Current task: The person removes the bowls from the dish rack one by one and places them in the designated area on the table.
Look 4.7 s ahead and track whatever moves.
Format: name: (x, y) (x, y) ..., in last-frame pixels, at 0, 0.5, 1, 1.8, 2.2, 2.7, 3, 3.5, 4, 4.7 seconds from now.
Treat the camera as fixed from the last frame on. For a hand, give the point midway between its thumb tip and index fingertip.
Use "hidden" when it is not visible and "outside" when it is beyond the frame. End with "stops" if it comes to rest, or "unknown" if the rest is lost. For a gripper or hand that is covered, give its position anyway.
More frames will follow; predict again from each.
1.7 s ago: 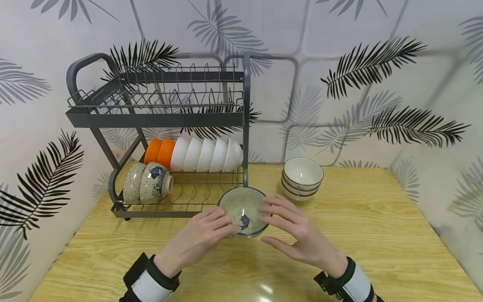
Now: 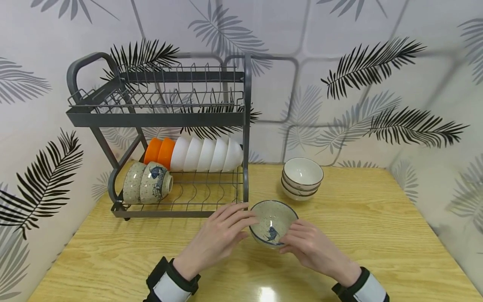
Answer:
speckled beige bowl with blue pattern: (273, 223) (315, 225) (342, 209) (344, 191) stops
left hand: (253, 221) (252, 218) (254, 218) (253, 220) (250, 220) (243, 217) (234, 211) (217, 201) (196, 189) (174, 181)
right hand: (278, 242) (312, 241) (332, 223) (335, 205) (334, 204) (331, 201) (332, 199) (327, 202) (324, 206) (321, 211)

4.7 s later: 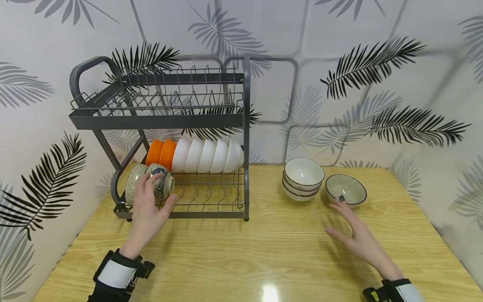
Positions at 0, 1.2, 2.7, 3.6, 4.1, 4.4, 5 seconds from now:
speckled beige bowl with blue pattern: (158, 183) (158, 182) (163, 181) (179, 179) (192, 186) (210, 193) (244, 210)
left hand: (176, 182) (163, 175) (168, 178) (184, 186) (203, 199) (219, 208) (244, 226)
right hand: (322, 212) (321, 213) (321, 214) (321, 214) (316, 211) (307, 206) (280, 213)

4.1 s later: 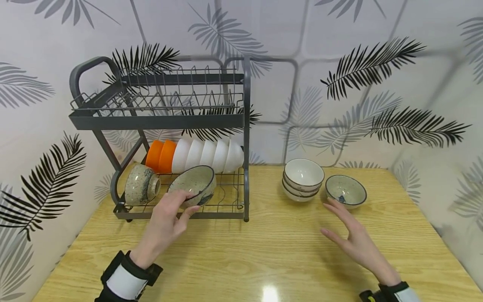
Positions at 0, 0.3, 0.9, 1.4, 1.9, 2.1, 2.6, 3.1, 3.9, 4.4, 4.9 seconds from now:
speckled beige bowl with blue pattern: (192, 186) (210, 194) (244, 210) (258, 216) (262, 220) (263, 222) (276, 221) (307, 219) (347, 199) (353, 191) (353, 186)
left hand: (203, 199) (219, 208) (244, 226) (255, 232) (257, 235) (259, 237) (260, 227) stops
right hand: (316, 212) (307, 207) (280, 214) (265, 232) (267, 240) (269, 241) (278, 240) (306, 236) (339, 215) (344, 207) (342, 200)

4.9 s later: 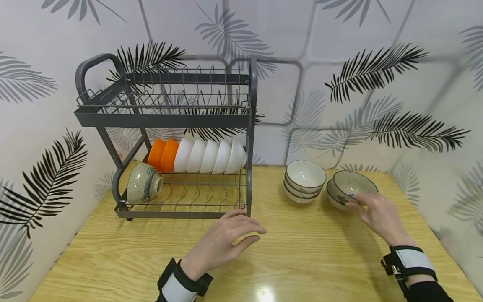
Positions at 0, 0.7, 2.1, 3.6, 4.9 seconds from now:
left hand: (262, 229) (261, 229) (257, 223) (169, 174) (148, 181)
right hand: (343, 203) (338, 203) (324, 187) (297, 197) (300, 202)

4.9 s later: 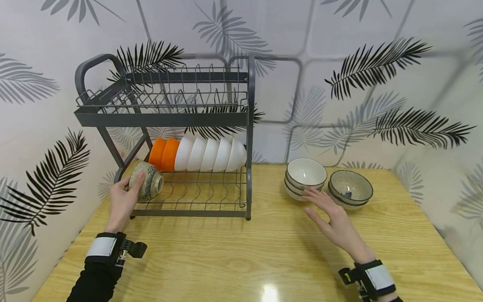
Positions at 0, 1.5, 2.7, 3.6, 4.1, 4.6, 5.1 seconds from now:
speckled beige bowl with blue pattern: (146, 181) (155, 180) (214, 198) (256, 216) (266, 219) (276, 222) (305, 215)
left hand: (149, 180) (154, 179) (219, 205) (255, 229) (263, 234) (272, 230) (268, 222)
right hand: (301, 200) (307, 199) (297, 204) (267, 222) (269, 237) (278, 239) (303, 232)

